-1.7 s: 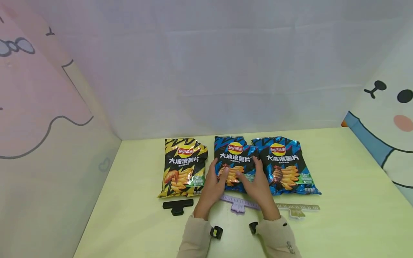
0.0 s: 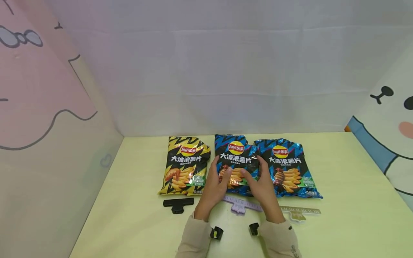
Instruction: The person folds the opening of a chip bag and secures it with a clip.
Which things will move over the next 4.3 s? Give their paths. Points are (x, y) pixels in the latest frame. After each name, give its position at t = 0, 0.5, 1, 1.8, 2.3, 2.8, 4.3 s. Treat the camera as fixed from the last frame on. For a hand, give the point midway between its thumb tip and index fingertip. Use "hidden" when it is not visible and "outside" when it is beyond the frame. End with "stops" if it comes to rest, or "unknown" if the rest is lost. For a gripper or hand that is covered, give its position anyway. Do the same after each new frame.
blue chip bag: (236, 164) (235, 163) (234, 162) (235, 161) (234, 159) (234, 159) (218, 168)
right hand: (249, 162) (251, 161) (252, 160) (252, 158) (252, 159) (255, 160) (245, 169)

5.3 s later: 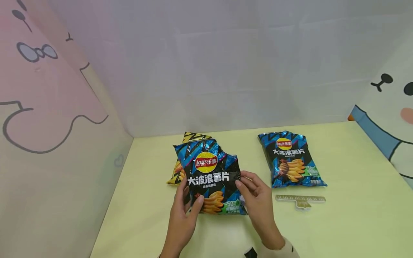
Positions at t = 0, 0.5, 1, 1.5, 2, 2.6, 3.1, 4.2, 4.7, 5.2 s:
blue chip bag: (210, 179) (210, 193) (206, 205) (206, 208) (213, 212) stops
left hand: (194, 184) (194, 199) (191, 210) (193, 214) (189, 201) (209, 173) (216, 179) (210, 176) stops
right hand: (237, 177) (237, 190) (233, 200) (229, 202) (229, 195) (230, 195) (231, 195) (235, 196) (238, 197) (237, 199)

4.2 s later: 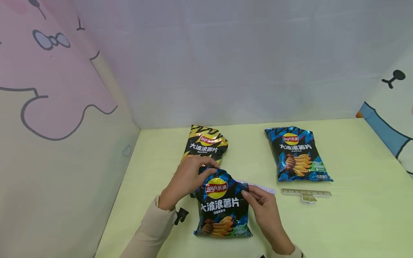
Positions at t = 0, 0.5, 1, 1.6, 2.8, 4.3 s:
right hand: (241, 189) (245, 190) (244, 192) (244, 189) (241, 192) (250, 194)

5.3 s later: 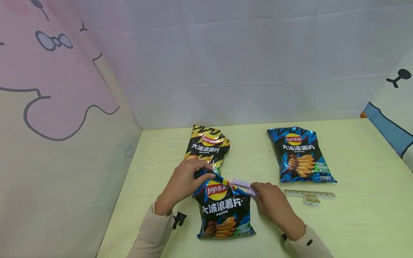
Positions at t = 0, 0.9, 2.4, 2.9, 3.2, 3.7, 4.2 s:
purple bag clip: (248, 187) (251, 186) (263, 197) (258, 197) (253, 195) (245, 190) (241, 187)
right hand: (252, 192) (252, 186) (267, 194) (260, 193) (255, 191) (247, 185) (243, 182)

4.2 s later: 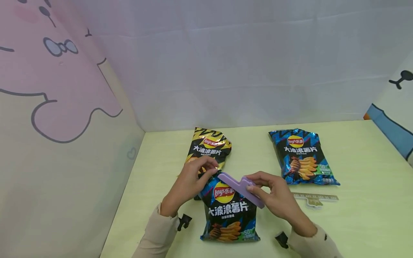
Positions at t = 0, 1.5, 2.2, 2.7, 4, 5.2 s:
blue chip bag: (228, 208) (235, 205) (239, 202) (241, 197) (247, 178) (254, 169)
purple bag clip: (242, 188) (247, 184) (252, 182) (255, 178) (261, 159) (269, 151)
left hand: (216, 169) (210, 165) (223, 188) (226, 187) (227, 183) (229, 184)
right hand: (244, 184) (248, 178) (254, 174) (258, 170) (264, 151) (272, 143)

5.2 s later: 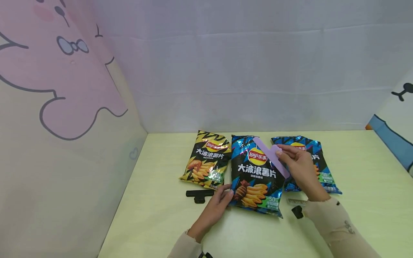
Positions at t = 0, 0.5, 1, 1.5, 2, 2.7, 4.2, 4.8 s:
left hand: (231, 188) (234, 190) (234, 191) (235, 190) (237, 191) (237, 192) (238, 187) (254, 176)
right hand: (276, 148) (274, 145) (272, 142) (272, 143) (270, 144) (270, 146) (277, 148) (291, 151)

